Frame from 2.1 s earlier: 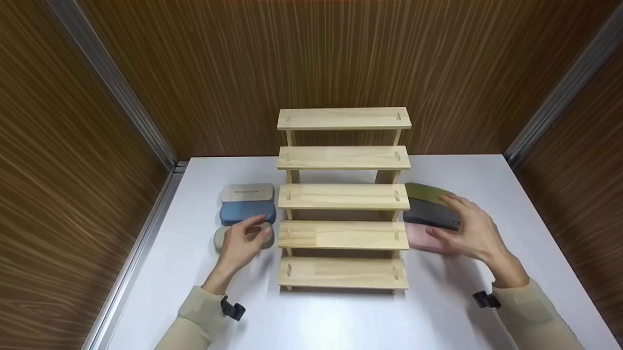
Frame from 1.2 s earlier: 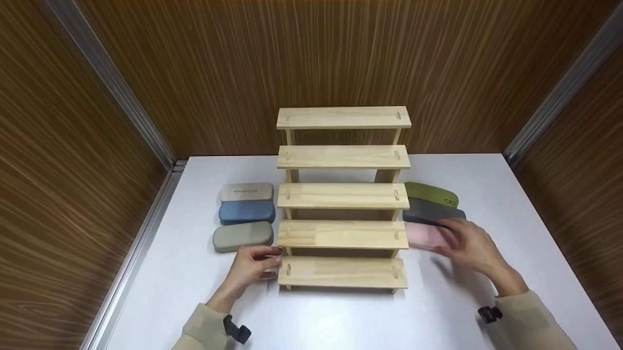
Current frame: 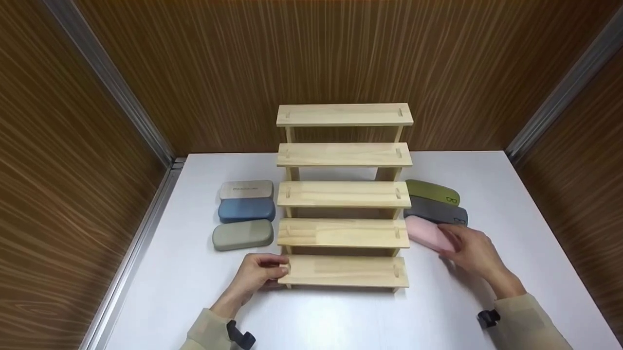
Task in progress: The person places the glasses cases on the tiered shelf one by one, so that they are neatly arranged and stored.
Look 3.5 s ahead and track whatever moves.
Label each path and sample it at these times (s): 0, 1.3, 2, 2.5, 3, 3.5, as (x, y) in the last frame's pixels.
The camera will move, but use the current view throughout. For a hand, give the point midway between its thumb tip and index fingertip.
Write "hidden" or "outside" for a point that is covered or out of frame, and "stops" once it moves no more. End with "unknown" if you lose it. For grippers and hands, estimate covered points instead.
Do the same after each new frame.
pink glasses case: (432, 234) (442, 227) (456, 207) (462, 191) (437, 178) (415, 157)
right hand: (444, 236) (457, 230) (470, 210) (477, 195) (455, 181) (432, 158)

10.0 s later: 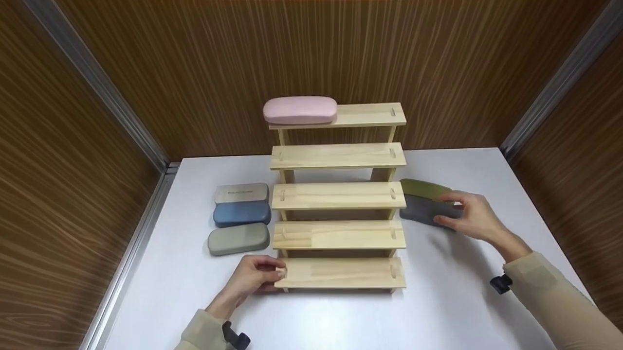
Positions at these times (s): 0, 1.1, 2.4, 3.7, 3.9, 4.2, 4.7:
dark gray glasses case: (431, 211) (430, 211) (436, 209) (461, 160) (463, 151) (462, 135) (433, 120)
right hand: (439, 207) (443, 213) (448, 212) (478, 164) (480, 153) (479, 138) (451, 119)

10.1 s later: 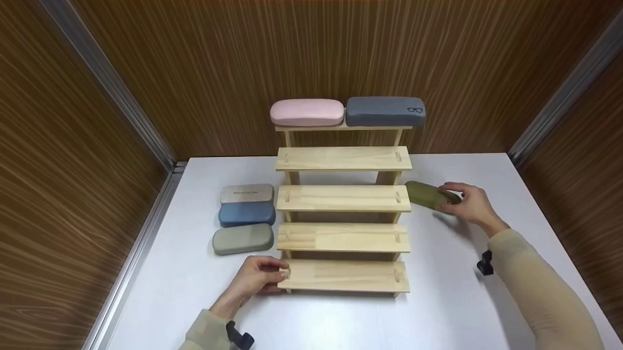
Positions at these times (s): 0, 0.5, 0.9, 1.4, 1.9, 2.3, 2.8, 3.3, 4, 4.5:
olive green glasses case: (433, 196) (431, 196) (430, 196) (436, 192) (444, 183) (450, 178) (455, 174) (464, 170) (457, 159) (429, 154)
right hand: (442, 196) (440, 197) (440, 197) (448, 193) (455, 186) (463, 182) (469, 178) (479, 174) (473, 162) (446, 157)

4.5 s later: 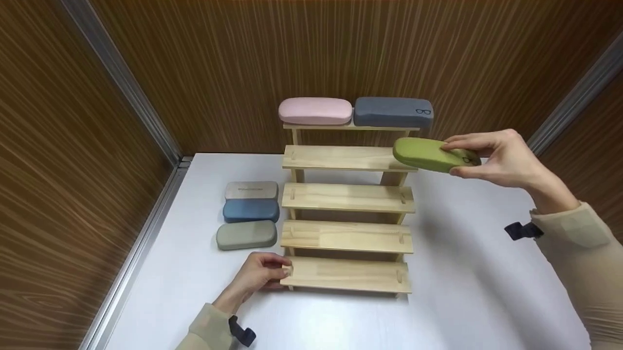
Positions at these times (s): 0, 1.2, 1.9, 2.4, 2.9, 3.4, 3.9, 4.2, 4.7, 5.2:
olive green glasses case: (436, 156) (387, 154) stops
left hand: (295, 265) (296, 265) (296, 265) (296, 265) (297, 266) (290, 263) (268, 241) (254, 232) (248, 233) (249, 237)
right hand: (453, 159) (403, 155) (403, 155) (422, 153) (438, 166) (431, 199) (427, 235) (421, 252) (414, 267) (408, 273)

